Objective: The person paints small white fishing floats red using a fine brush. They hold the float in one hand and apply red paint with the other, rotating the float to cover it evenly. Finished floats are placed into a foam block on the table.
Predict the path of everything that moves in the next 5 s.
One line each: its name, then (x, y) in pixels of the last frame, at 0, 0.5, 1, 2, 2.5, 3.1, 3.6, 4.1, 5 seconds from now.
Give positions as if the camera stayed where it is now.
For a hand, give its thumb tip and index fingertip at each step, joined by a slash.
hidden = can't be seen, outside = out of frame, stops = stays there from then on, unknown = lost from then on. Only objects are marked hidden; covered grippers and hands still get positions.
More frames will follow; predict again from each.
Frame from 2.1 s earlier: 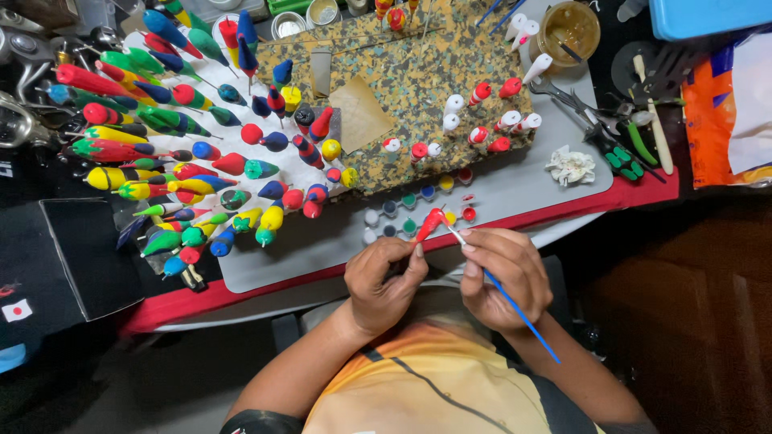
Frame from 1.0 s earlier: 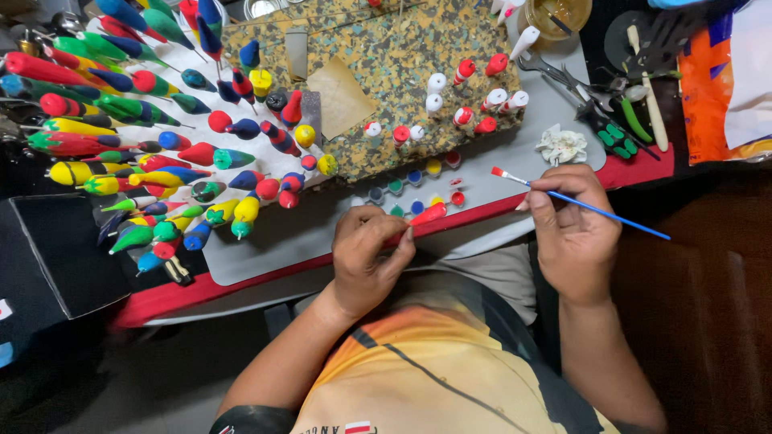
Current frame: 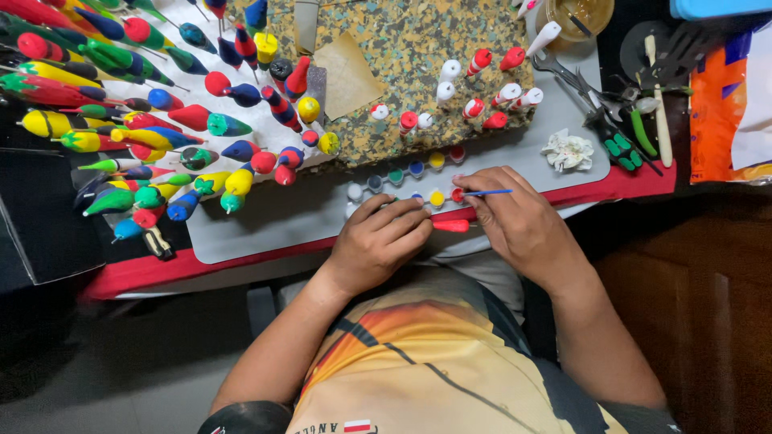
blue-handled paintbrush: (485, 193) (484, 193) (576, 232) (518, 279) (495, 277) (496, 277) (519, 275) (499, 282) (541, 289)
red fishing float: (450, 224) (449, 225) (444, 214) (445, 201) (446, 197) (445, 200) (445, 203) (442, 201) (442, 215)
left hand: (433, 239)/(435, 230) (433, 241)/(433, 231) (430, 233)/(425, 226) (437, 227)/(428, 235) (436, 226)/(427, 232) (436, 230)/(429, 234) (429, 226)/(425, 231) (425, 225)/(422, 229) (422, 228)/(422, 227)
right hand: (470, 203)/(458, 190) (466, 203)/(455, 192) (525, 222)/(524, 218) (482, 252)/(482, 241) (462, 251)/(461, 244) (462, 250)/(459, 245) (486, 249)/(486, 239) (466, 257)/(464, 248) (498, 268)/(500, 257)

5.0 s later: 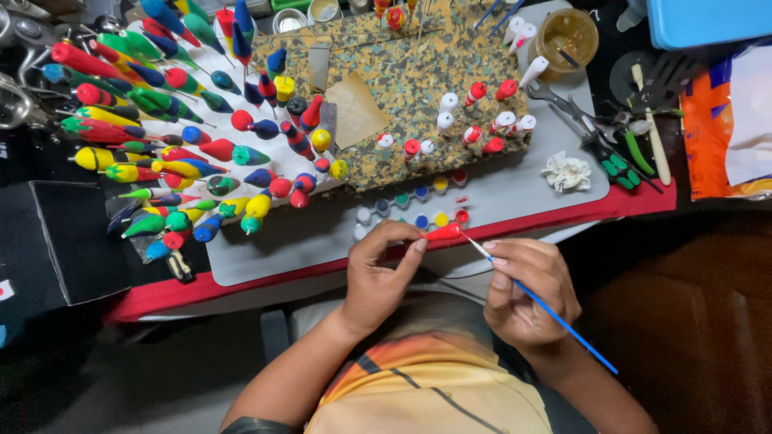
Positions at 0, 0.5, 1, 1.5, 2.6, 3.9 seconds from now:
blue-handled paintbrush: (537, 300) (540, 300) (542, 304) (539, 303) (500, 305) (489, 302)
right hand: (495, 281)/(498, 272) (495, 276)/(494, 267) (496, 286)/(497, 275) (492, 280)/(491, 273) (465, 281)/(461, 273) (455, 278)/(449, 269)

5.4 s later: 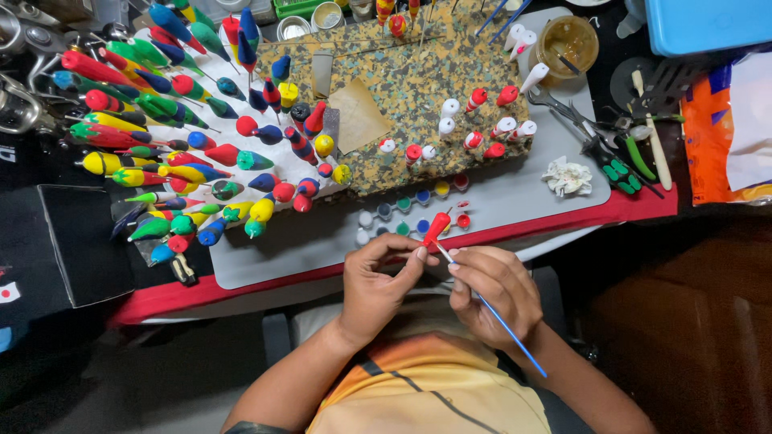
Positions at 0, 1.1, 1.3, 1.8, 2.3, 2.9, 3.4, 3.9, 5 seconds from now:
blue-handled paintbrush: (489, 307) (500, 308) (493, 311) (499, 305) (508, 302) (488, 312) (487, 313) (485, 315) (500, 307)
right hand: (455, 284)/(451, 276) (467, 279)/(461, 272) (460, 285)/(456, 277) (465, 280)/(460, 270) (473, 274)/(470, 266) (451, 289)/(450, 283) (452, 290)/(451, 283) (450, 292)/(450, 283) (463, 283)/(462, 274)

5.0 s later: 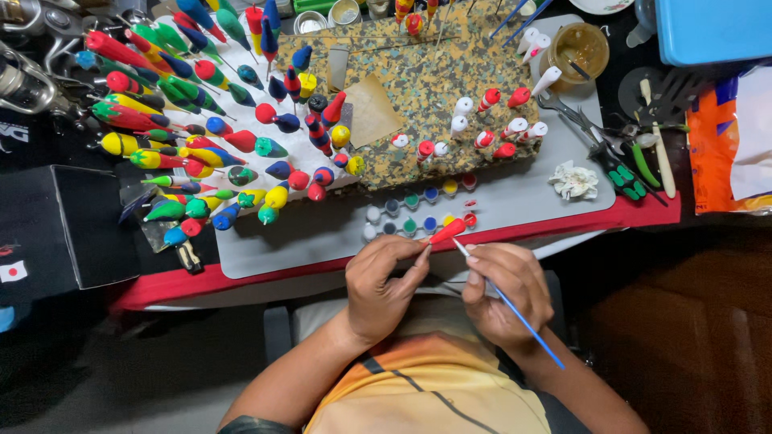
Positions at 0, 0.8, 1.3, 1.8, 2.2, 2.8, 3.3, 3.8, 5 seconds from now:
blue-handled paintbrush: (507, 301) (498, 307) (505, 303) (507, 305) (538, 280) (529, 251) (544, 246) (530, 177) (493, 164)
red fishing float: (448, 231) (449, 231) (448, 231) (448, 232) (446, 233) (456, 245) (467, 242) (478, 157) (459, 148)
left hand: (430, 256)/(429, 256) (431, 257)/(428, 257) (429, 257)/(426, 256) (429, 258)/(425, 261) (426, 258)/(424, 260) (435, 262)/(430, 262) (446, 264)/(439, 246) (458, 242)/(457, 209) (465, 224)/(455, 177)
right hand: (470, 277)/(469, 267) (462, 282)/(461, 273) (469, 278)/(468, 268) (470, 279)/(470, 269) (511, 256)/(507, 244) (484, 247)/(498, 244) (493, 244)/(513, 243) (496, 162)/(503, 166) (470, 149)/(475, 152)

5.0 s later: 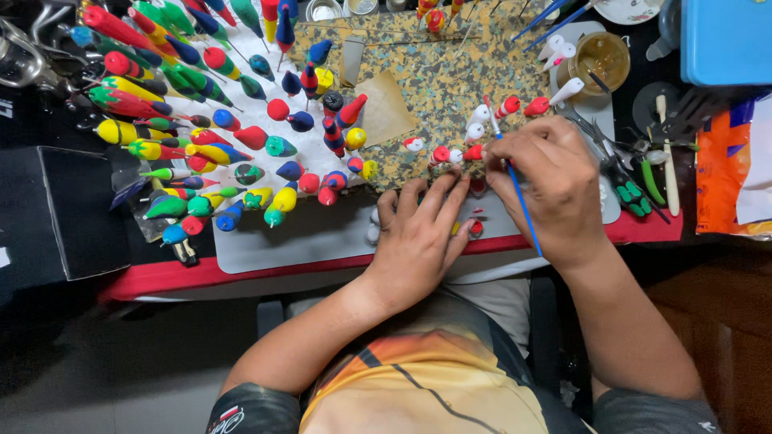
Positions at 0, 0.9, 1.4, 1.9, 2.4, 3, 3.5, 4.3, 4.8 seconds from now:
blue-handled paintbrush: (513, 176) (656, 91) (637, 77) (629, 75) (748, 99) (595, 256) (589, 267) (570, 237) (520, 230)
white fishing float: (567, 90) (567, 90) (568, 91) (565, 94) (620, 109) (508, 259) (476, 262) (461, 224) (462, 223)
left hand: (474, 232)/(469, 184) (473, 229)/(468, 186) (474, 227)/(470, 187) (477, 223)/(479, 179) (477, 224)/(482, 189) (490, 275)/(484, 271) (457, 278)/(456, 275) (445, 244)/(445, 240) (448, 244)/(447, 238)
right hand: (489, 158)/(495, 162) (605, 96)/(612, 79) (580, 97)/(589, 80) (586, 96)/(588, 86) (659, 104)/(689, 95) (542, 261)/(566, 265) (559, 263)/(555, 247) (535, 238)/(521, 233) (498, 239)/(493, 225)

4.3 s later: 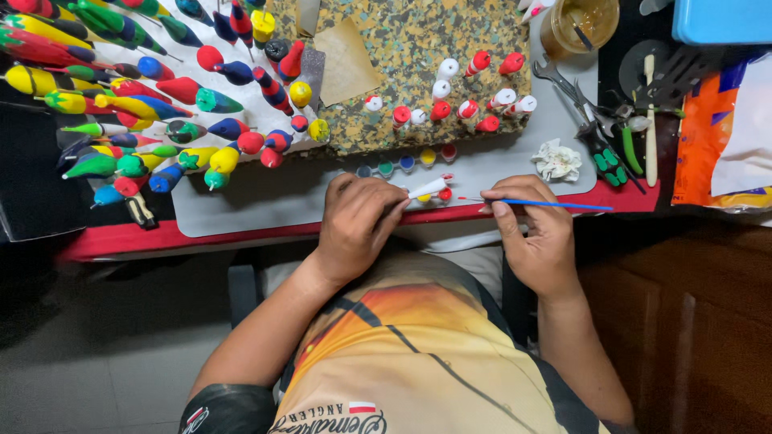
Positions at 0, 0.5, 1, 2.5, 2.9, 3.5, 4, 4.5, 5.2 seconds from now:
blue-handled paintbrush: (536, 203) (485, 195) (472, 194) (542, 258) (530, 261) (538, 257) (534, 262) (526, 264) (521, 270)
white fishing float: (428, 188) (428, 186) (426, 186) (460, 184) stops
left hand: (409, 209)/(409, 204) (411, 208)/(410, 203) (410, 207)/(411, 199) (439, 210)/(435, 209) (442, 209)/(438, 210) (441, 209)/(437, 210) stops
right hand: (500, 204)/(487, 198) (463, 204)/(458, 190) (457, 203)/(451, 191) (507, 248)/(519, 248) (496, 246)/(509, 250) (501, 241)/(513, 247) (493, 243)/(505, 248) (486, 241)/(496, 247) (484, 248)/(493, 250)

